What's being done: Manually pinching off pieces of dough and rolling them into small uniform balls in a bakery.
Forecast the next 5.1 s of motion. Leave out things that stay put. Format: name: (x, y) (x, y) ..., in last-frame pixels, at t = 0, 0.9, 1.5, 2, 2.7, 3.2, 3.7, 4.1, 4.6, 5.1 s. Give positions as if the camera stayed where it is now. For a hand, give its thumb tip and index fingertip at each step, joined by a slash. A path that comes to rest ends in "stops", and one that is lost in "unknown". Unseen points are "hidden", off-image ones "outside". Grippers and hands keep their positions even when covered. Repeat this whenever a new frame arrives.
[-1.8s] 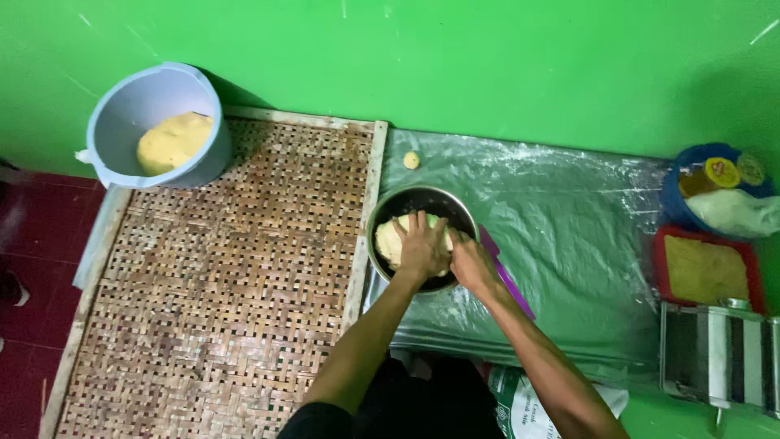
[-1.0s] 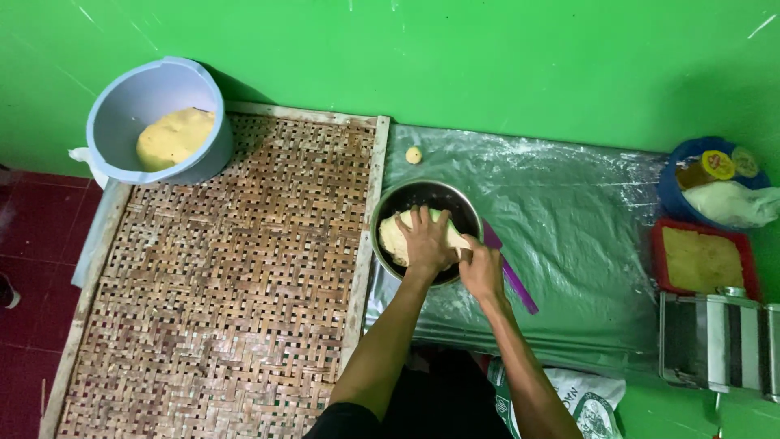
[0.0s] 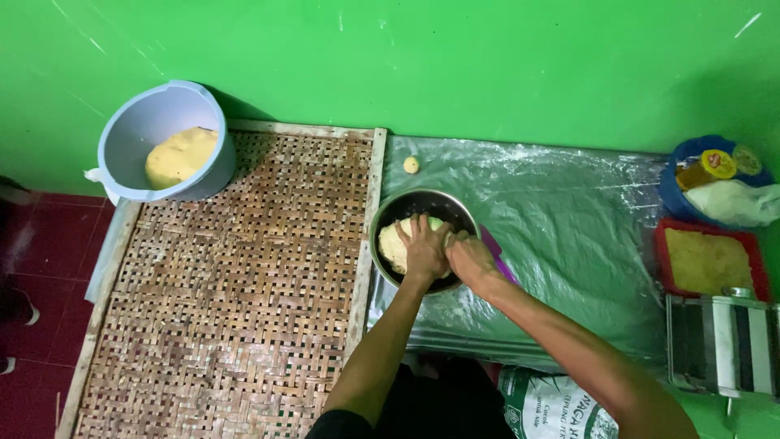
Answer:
small piece of dough: hidden (458, 255) (462, 265) (483, 265) (480, 256) (479, 254) (495, 263) (489, 258) (479, 253) (468, 247)
left hand: (447, 247)/(446, 233) (446, 258)/(446, 231) (446, 259)/(446, 230) (453, 258)/(447, 224) (465, 262)/(465, 257) (472, 261)/(463, 258) (467, 246)/(461, 252) (466, 247)/(468, 244) (467, 217)/(458, 205) (431, 204)/(453, 239)
right hand: (451, 248)/(459, 255) (468, 243)/(465, 254) (468, 262)/(465, 275) (470, 271)/(484, 260) (470, 259)/(472, 248) (476, 258)/(470, 240) (478, 264)/(477, 259) (487, 246)/(472, 240) (471, 218)/(468, 241) (491, 214)/(476, 200)

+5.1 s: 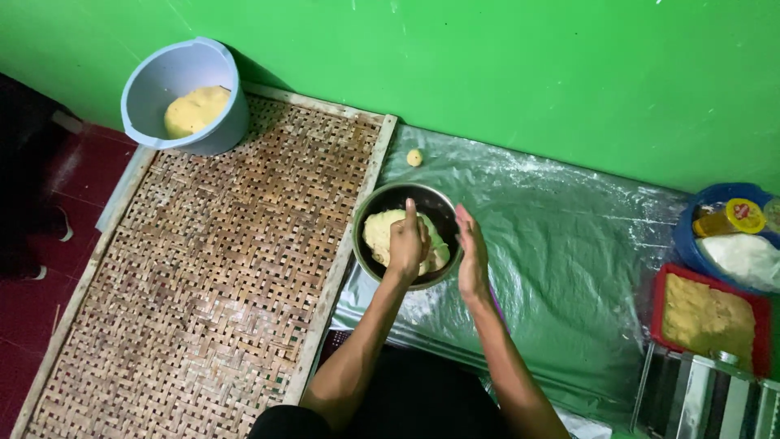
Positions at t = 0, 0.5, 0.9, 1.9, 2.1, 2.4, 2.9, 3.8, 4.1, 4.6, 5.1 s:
small piece of dough: (442, 251) (426, 241) (427, 244) (431, 253) (438, 249) hidden hidden hidden hidden hidden hidden
left hand: (412, 200)/(427, 240) (383, 199)/(434, 210) (417, 214)/(424, 214) unknown
right hand: (464, 222)/(458, 205) (419, 225)/(413, 207) (437, 214)/(436, 249) (429, 239)/(422, 234) (438, 222)/(425, 245) (422, 215)/(410, 232) (436, 229)/(440, 210) (389, 256)/(389, 217) (425, 223)/(426, 188) (383, 243)/(388, 194) (400, 226)/(398, 187)

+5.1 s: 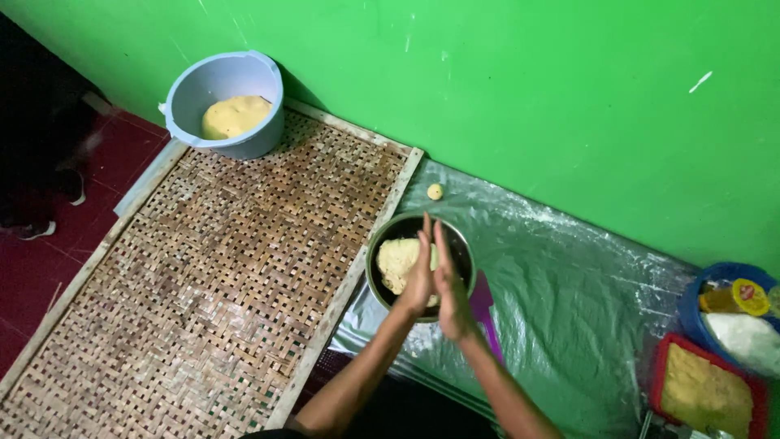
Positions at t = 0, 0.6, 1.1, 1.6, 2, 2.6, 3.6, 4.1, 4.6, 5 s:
left hand: (447, 261)/(451, 234) (432, 244)/(436, 214) (414, 228)/(420, 200) (417, 231)/(421, 203) (409, 235)/(409, 209) (436, 258)/(446, 220) (413, 243)/(423, 214) (394, 228)/(435, 228) (393, 220)/(436, 221) (393, 218)/(443, 217)
right hand: (437, 263)/(435, 223) (442, 274)/(441, 241) (440, 263)/(440, 236) (424, 286)/(429, 239) (422, 293)/(426, 247) (468, 239)/(472, 204) (424, 268)/(431, 231) (411, 229)/(425, 198) (415, 229)/(422, 200) (412, 268)/(416, 240)

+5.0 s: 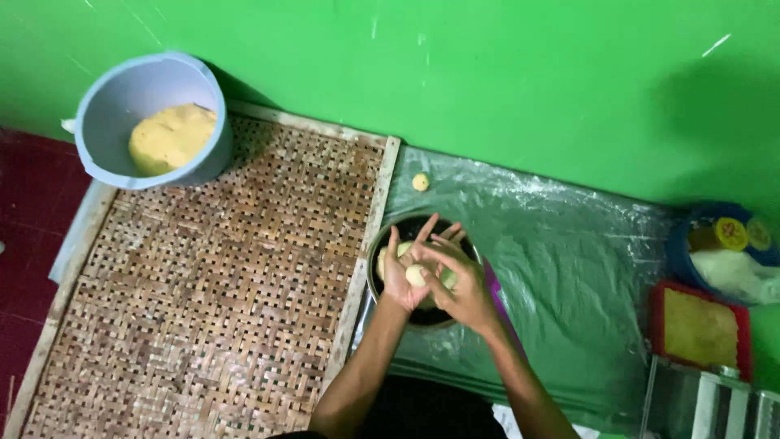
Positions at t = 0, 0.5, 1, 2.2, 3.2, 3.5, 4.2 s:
small piece of dough: (417, 276) (444, 224) (456, 183) (438, 177) (436, 190) stops
left hand: (387, 225)/(439, 213) (435, 199)/(443, 188) (431, 194)/(431, 166) (421, 189)/(416, 176) (441, 281)/(438, 241) (450, 319)/(461, 254) (456, 305)/(457, 267)
right hand: (420, 279)/(420, 248) (441, 238)/(446, 218) (451, 193)/(456, 183) (436, 189)/(439, 173) (460, 284)/(464, 262) (454, 306)/(455, 267) (441, 287)/(455, 272)

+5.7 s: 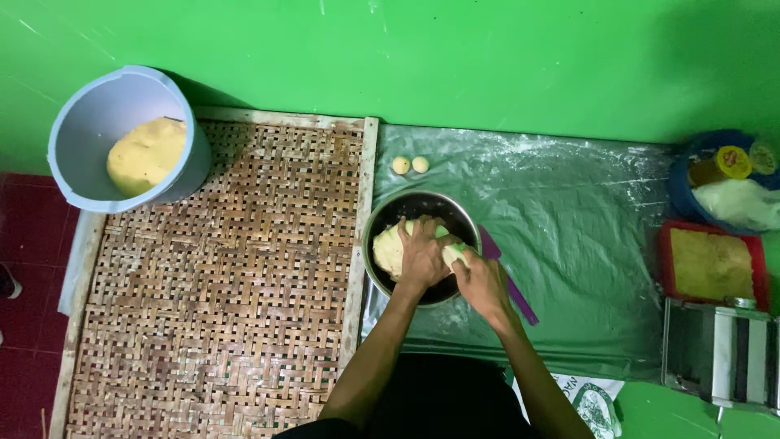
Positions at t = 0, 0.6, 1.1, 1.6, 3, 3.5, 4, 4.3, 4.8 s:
large lump of yellow dough: (411, 249) (413, 251) (411, 255) (403, 264) stops
small piece of dough: (457, 255) (497, 269) (490, 268) (488, 253) hidden (422, 265) (415, 272) (432, 264) hidden
left hand: (447, 259)/(454, 244) (443, 262)/(453, 246) (463, 292)/(456, 263) (462, 271)/(449, 272) (414, 232)/(406, 266) (436, 250)/(444, 241) (399, 243)/(419, 273) (440, 256)/(438, 244) (451, 238)/(478, 232)
right hand: (458, 261)/(461, 263) (499, 267)/(487, 265) (487, 255)/(474, 247) (467, 250)/(470, 233) (441, 263)/(441, 236) (438, 263)/(442, 237) (432, 279)/(433, 248) (443, 269)/(442, 245) (457, 256)/(449, 238)

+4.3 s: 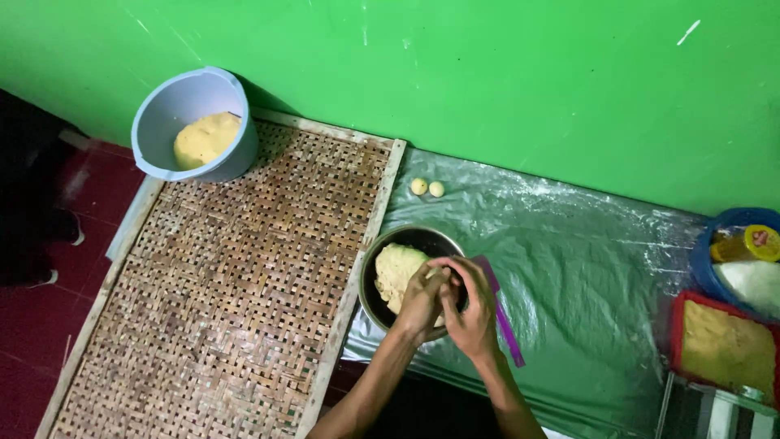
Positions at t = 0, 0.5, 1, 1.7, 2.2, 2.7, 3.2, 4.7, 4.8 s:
left hand: (448, 270)/(450, 260) (457, 252)/(487, 253) (433, 239)/(469, 244) (481, 250)/(481, 238) (442, 222)/(461, 264) (412, 230)/(466, 245) (451, 210)/(467, 216) (417, 235)/(442, 194) (420, 230)/(442, 189)
right hand: (444, 280)/(447, 258) (458, 270)/(454, 252) (482, 244)/(464, 264) (488, 255)/(486, 240) (471, 264)/(470, 233) (451, 250)/(442, 241) (456, 264)/(458, 228) (440, 311)/(442, 234) (449, 281)/(454, 221)

